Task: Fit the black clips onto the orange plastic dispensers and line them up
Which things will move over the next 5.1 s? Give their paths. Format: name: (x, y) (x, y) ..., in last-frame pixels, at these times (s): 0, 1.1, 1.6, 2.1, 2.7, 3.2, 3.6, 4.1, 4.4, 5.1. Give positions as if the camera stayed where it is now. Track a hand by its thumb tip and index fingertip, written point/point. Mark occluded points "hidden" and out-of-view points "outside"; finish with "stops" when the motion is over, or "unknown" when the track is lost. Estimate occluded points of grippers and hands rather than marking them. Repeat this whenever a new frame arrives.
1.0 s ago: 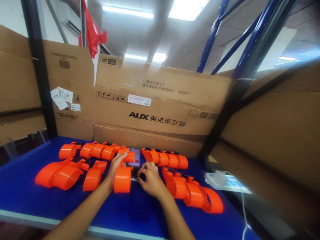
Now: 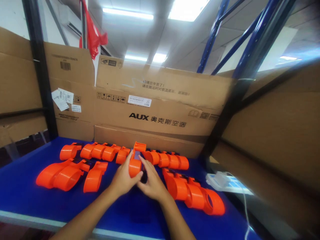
orange plastic tape dispenser: (135, 165) (100, 180) (95, 183) stops
orange plastic tape dispenser: (98, 152) (98, 152) (98, 152) (100, 151) (111, 139) (141, 177) (143, 180) (136, 185) (132, 183) (136, 186)
black clip: hidden hidden hidden hidden (116, 124) (146, 151) (143, 153) (140, 156) stops
left hand: (140, 173)/(134, 151) (103, 179)/(106, 169) (100, 149)/(106, 145) (97, 154)/(106, 145) (108, 148)/(117, 133) (136, 187)/(151, 170) (137, 158)/(135, 147) (137, 158)/(138, 153) (135, 158)/(136, 154) (137, 160)/(138, 157)
right hand: (137, 178)/(139, 156) (148, 166)/(144, 163) (151, 164)/(148, 161) (151, 164)/(148, 162) (150, 163)/(147, 160) (150, 160)/(151, 152) (146, 161)/(146, 156) (142, 165)/(142, 165) (141, 164)/(138, 164) (144, 166)/(141, 171)

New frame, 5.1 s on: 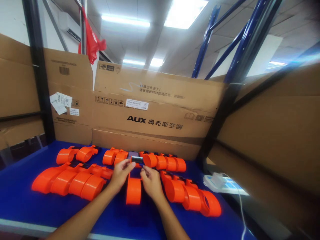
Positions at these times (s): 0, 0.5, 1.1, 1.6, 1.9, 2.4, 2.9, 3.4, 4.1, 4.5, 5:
orange plastic tape dispenser: (134, 189) (135, 189) (130, 188) (124, 182) (126, 181) (126, 185) (135, 194) (133, 196) (129, 193) (132, 194) (132, 196)
black clip: (137, 159) (137, 159) (136, 158) (131, 155) (131, 155) (133, 157) (138, 162) (134, 165) stops
left hand: (135, 163)/(136, 160) (135, 162)/(136, 160) (132, 159)/(133, 161) (126, 154)/(129, 163) (126, 156)/(127, 163) (128, 157)/(127, 163) (136, 165)/(136, 164) (136, 165)/(136, 169) (132, 161)/(131, 169) (136, 164)/(135, 166) (137, 165)/(136, 167)
right hand: (141, 169)/(139, 174) (142, 168)/(142, 176) (141, 169)/(140, 169) (145, 171)/(145, 162) (144, 178)/(139, 177) (142, 178)/(139, 180) (142, 170)/(143, 159) (141, 173)/(139, 162) (140, 173)/(136, 162) (143, 172)/(139, 160) (142, 174)/(139, 162)

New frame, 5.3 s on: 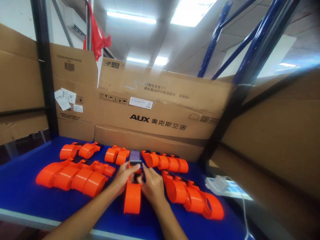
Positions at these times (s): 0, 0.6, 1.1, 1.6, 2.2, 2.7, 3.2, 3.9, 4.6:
orange plastic tape dispenser: (133, 195) (132, 197) (134, 198) (131, 197) (132, 195) (132, 196) (131, 192) (130, 186) (132, 197)
black clip: (135, 164) (137, 165) (137, 166) (136, 164) (136, 164) (140, 166) (144, 167) (143, 173) hidden
small metal pin: hidden hidden hidden hidden hidden hidden hidden (129, 157) (137, 163)
right hand: (144, 173)/(142, 162) (142, 172)/(143, 162) (144, 172)/(142, 164) (152, 166)/(149, 164) (152, 167)/(149, 162) (142, 170)/(140, 162) (145, 169)/(144, 164) (142, 174)/(140, 170) (144, 166)/(142, 162)

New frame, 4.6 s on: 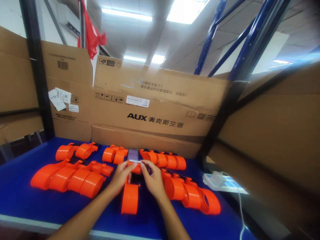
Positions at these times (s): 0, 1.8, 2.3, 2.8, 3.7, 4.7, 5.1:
orange plastic tape dispenser: (130, 196) hidden hidden hidden (126, 156) (97, 150) (98, 153)
right hand: (142, 164)/(140, 161) (134, 174)/(132, 175) (134, 175)/(130, 174) (137, 174)/(135, 162) (145, 167)/(148, 154) (148, 165)/(144, 163) (148, 165)/(143, 164)

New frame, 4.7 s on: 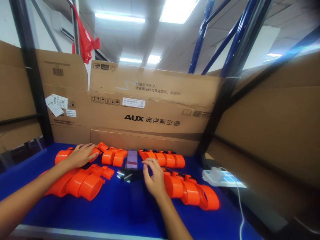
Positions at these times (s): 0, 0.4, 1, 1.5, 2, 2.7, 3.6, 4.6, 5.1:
orange plastic tape dispenser: (79, 149) (79, 149) (80, 145) (81, 142) (107, 151) (132, 186) (121, 187) (121, 190) (123, 188)
right hand: (146, 165)/(142, 163) (145, 165)/(141, 164) (146, 165)/(141, 162) (146, 165)/(141, 164) (146, 162)/(145, 152) (140, 164)/(141, 156) (137, 166)/(138, 166) (139, 173)/(140, 177) (138, 170)/(138, 172)

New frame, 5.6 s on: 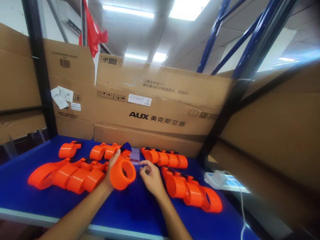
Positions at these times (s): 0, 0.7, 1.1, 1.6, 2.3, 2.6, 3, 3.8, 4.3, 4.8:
orange plastic tape dispenser: (123, 173) (122, 172) (120, 173) (117, 173) (122, 177) (123, 182) (132, 189) (132, 192) (130, 192) (132, 189)
left hand: (119, 150)/(125, 157) (117, 149)/(117, 158) unknown
right hand: (140, 168)/(139, 164) (131, 176)/(129, 174) (128, 173)/(126, 176) (125, 182)/(124, 175) (117, 217)/(115, 179) (131, 190)/(127, 173) (141, 167)/(141, 156) (140, 168)/(138, 157) (139, 168)/(138, 156) (143, 171)/(139, 157)

